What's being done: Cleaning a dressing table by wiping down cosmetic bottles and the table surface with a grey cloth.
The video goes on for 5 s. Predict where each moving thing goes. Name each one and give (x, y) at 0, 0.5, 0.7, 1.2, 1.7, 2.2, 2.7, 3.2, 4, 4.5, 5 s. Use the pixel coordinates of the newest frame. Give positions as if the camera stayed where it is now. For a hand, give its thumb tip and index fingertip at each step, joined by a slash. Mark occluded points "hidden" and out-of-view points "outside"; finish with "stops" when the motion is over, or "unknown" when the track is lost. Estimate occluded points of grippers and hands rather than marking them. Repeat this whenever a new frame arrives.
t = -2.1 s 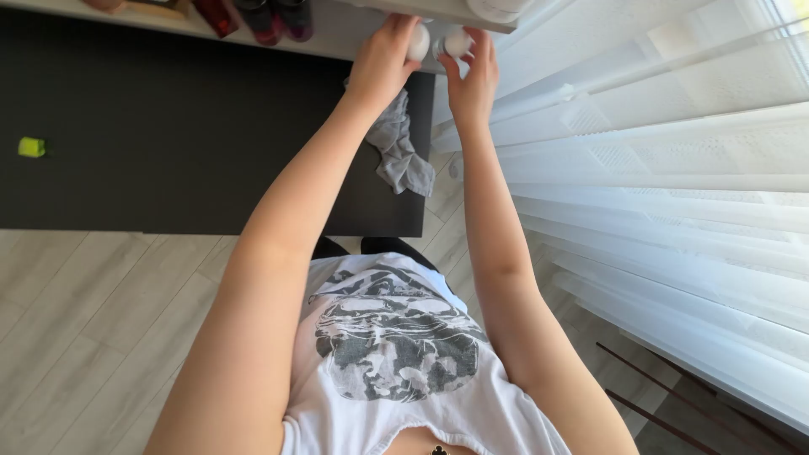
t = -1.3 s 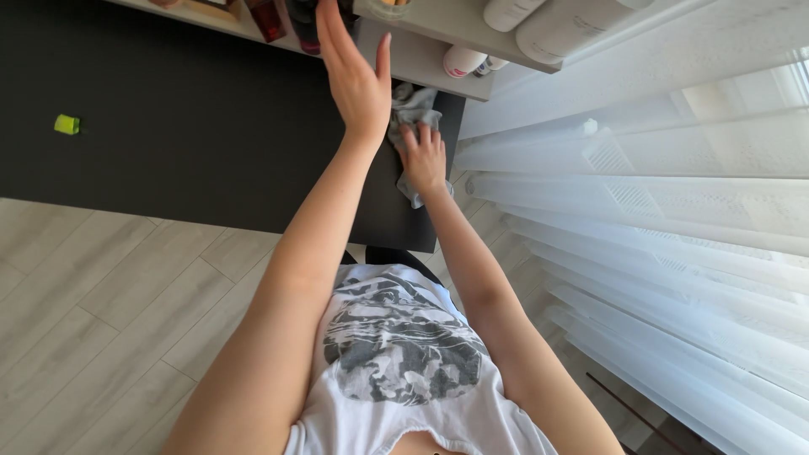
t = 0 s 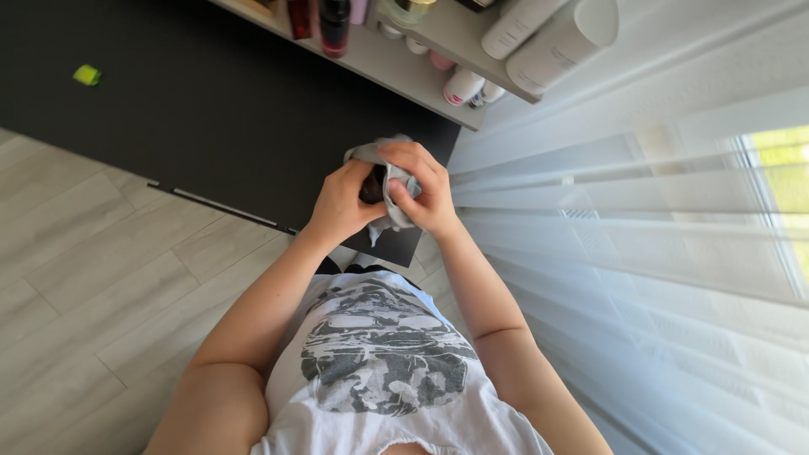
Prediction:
grey cloth: (394, 196) (401, 181) (363, 168) (284, 147) (274, 136) (227, 130) (262, 156) (265, 177) (302, 179) (273, 162) (250, 126)
black and purple spray bottle: (373, 186) (375, 195) (367, 165) (255, 167) (244, 139) (292, 139) (329, 154) (337, 156) (293, 96) stops
black and red spray bottle: (334, 25) (334, 25) (334, 25) (334, 25) (334, 25) (334, 25) (334, 25) (334, 25) (334, 25) (292, 40) hidden
left hand: (396, 201)/(380, 170) (391, 210)/(376, 173) (379, 194)/(366, 158) (281, 187)/(290, 137) (247, 131)/(266, 147) (313, 188)/(288, 119) (341, 188)/(326, 137) (348, 181)/(338, 162) (322, 140)/(291, 90) (293, 39)/(263, 6) (257, 159)/(254, 120)
right hand: (389, 183)/(387, 159) (408, 158)/(389, 165) (387, 175)/(384, 150) (334, 140)/(338, 127) (311, 162)/(340, 144) (353, 149)/(343, 129) (351, 176)/(346, 165) (370, 176)/(359, 179) (345, 211)/(348, 183) (284, 210)/(291, 180) (281, 156)/(286, 136)

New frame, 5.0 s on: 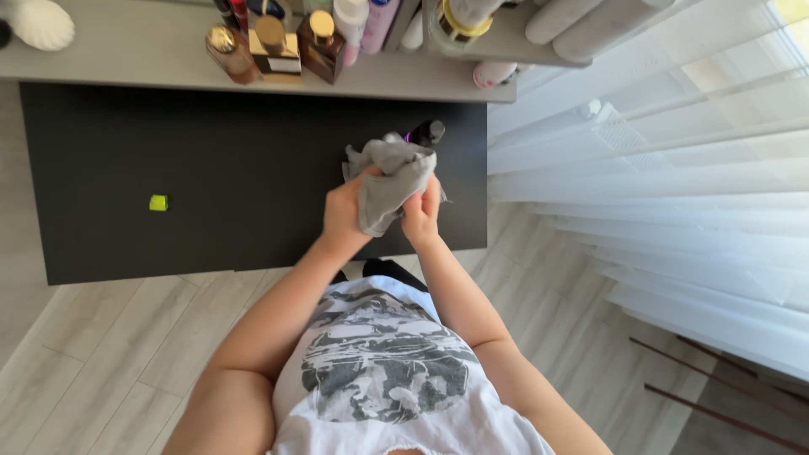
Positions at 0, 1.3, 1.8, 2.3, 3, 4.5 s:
grey cloth: (392, 177) (404, 223) (397, 219) (430, 185) (388, 165) (323, 198)
black and red spray bottle: hidden (396, 128) (369, 110) stops
brown perfume bottle with gold cap: (321, 48) (321, 48) (321, 37) (383, 133) (300, 198) (258, 112)
square gold and black perfume bottle: (276, 53) (276, 53) (276, 53) (276, 53) (276, 53) (244, 32)
left hand: (396, 201)/(385, 166) (404, 142)/(387, 115) (353, 65)/(297, 14) (386, 151)/(366, 103) (353, 210)/(326, 151) (293, 56)/(221, 12)
right hand: (410, 188)/(405, 166) (425, 209)/(415, 206) (430, 200)/(406, 191) (415, 165)/(415, 133) (361, 168)/(353, 154) (307, 219)/(317, 167)

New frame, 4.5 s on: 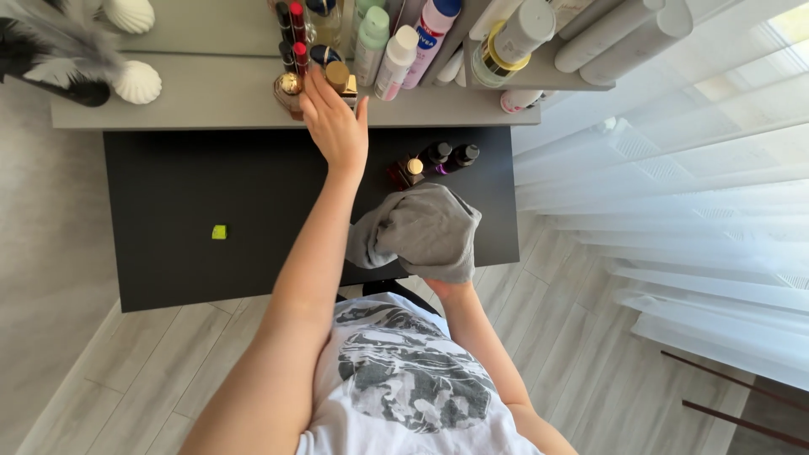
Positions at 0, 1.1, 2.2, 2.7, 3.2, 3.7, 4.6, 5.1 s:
grey cloth: (420, 230) (414, 224) (428, 245) (397, 225) (388, 215) (408, 221) (409, 213) (434, 216)
square gold and black perfume bottle: (340, 83) (384, 249) (403, 172) (417, 175) stops
rounded pink perfume bottle with gold cap: (289, 92) (289, 92) (289, 92) (315, 89) (350, 237) (375, 208) (397, 193) (400, 211)
left hand: (369, 99)/(314, 66) (385, 258)/(391, 226) (415, 185)/(393, 148) (339, 100)/(295, 70) (365, 262)/(355, 201) (387, 226)/(369, 184) (373, 192)/(396, 168) (371, 193)/(391, 174)
right hand: (406, 250)/(414, 202) (420, 211)/(410, 195) (422, 251)/(434, 222) (388, 222)/(391, 191) (395, 205)/(385, 199) (382, 211)/(404, 177) (398, 203)/(423, 169) (409, 216)/(421, 188)

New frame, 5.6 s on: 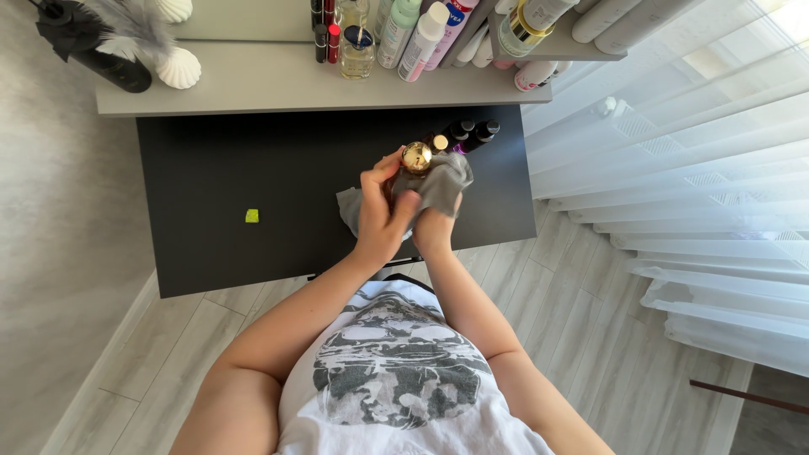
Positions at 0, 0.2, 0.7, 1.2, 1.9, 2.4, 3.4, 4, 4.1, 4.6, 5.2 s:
grey cloth: (440, 185) (450, 180) (404, 243) (419, 235) (438, 237) (439, 195) (437, 206) (429, 205) (434, 208) (417, 242) (453, 239)
rounded pink perfume bottle with gold cap: (411, 174) (418, 178) (424, 192) (370, 165) (375, 160) stops
clear perfume bottle with blue cap: (358, 52) (358, 52) (358, 52) (358, 52) (364, 47) (408, 149) (365, 235) (364, 220) (368, 220) (365, 211) (436, 235)
left hand: (408, 192)/(398, 167) (433, 201)/(409, 147) (432, 218)/(424, 165) (381, 175)/(375, 151) (381, 62)/(331, 55) (396, 186)/(369, 146) (399, 250)/(366, 200) (397, 238)/(382, 187) (403, 239)/(383, 188) (403, 224)/(367, 176) (445, 245)/(413, 201)
right hand: (438, 180)/(433, 165) (448, 172)/(431, 156) (426, 181)/(411, 180) (470, 211)/(454, 213) (481, 212)/(461, 210) (421, 214)/(448, 170) (418, 215)/(424, 190) (412, 206)/(413, 193) (415, 208)/(423, 203) (399, 240)/(410, 225) (441, 234)/(435, 210)

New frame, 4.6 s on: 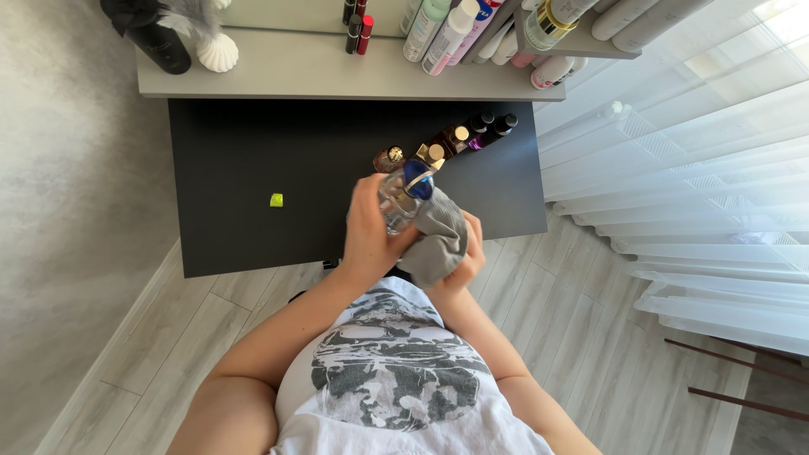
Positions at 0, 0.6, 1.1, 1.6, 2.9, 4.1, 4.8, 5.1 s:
grey cloth: (437, 238) (465, 241) (414, 227) (503, 243) (420, 185) (438, 221) (448, 216) (459, 205)
clear perfume bottle with blue cap: (404, 196) (455, 221) (528, 213) (480, 183) (476, 168) stops
red and black lipstick tubes: (359, 34) (359, 34) (359, 34) (359, 34) (389, 161) (352, 147) (352, 139) (352, 139)
left hand: (422, 221)/(390, 173) (462, 243)/(432, 199) (516, 231)/(504, 186) (472, 195)/(460, 167) (393, 176)/(387, 162) (366, 153)/(361, 144) (371, 174)/(335, 137) (436, 96)/(402, 38)
right hand: (420, 235)/(430, 221) (454, 235)/(447, 213) (508, 216)/(494, 212) (541, 245)/(516, 229) (386, 195)/(396, 153) (414, 213)/(430, 206) (431, 227)/(438, 207) (430, 217)/(439, 184)

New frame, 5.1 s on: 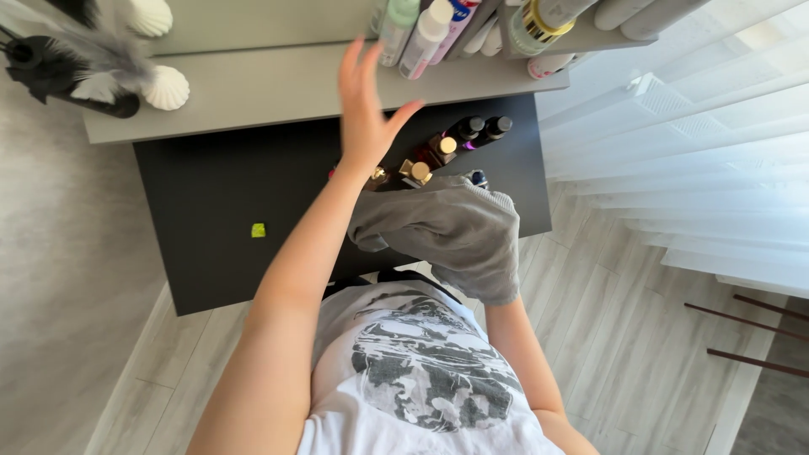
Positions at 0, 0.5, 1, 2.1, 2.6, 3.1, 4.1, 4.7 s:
grey cloth: (449, 230) (488, 228) (460, 229) (404, 220) (432, 205) (437, 214) (416, 208) (432, 193)
white spray can: (426, 39) (423, 74) (409, 208) (282, 153) stops
mint green spray can: (397, 30) (397, 30) (397, 30) (397, 30) (397, 30) (390, 56) (378, 228) (304, 197)
left hand: (421, 102)/(378, 46) (430, 81)/(422, 51) (439, 232)/(454, 202) (308, 158)/(283, 135) (388, 103)/(340, 61) (412, 76)/(390, 48) (388, 252)/(378, 208) (325, 204)/(278, 190)
right hand: (419, 243)/(426, 209) (434, 208)/(446, 198) (424, 228)/(439, 200) (389, 242)/(393, 191) (414, 198)/(424, 179) (422, 220)/(445, 183) (430, 193)/(432, 191) (469, 163)/(479, 194)

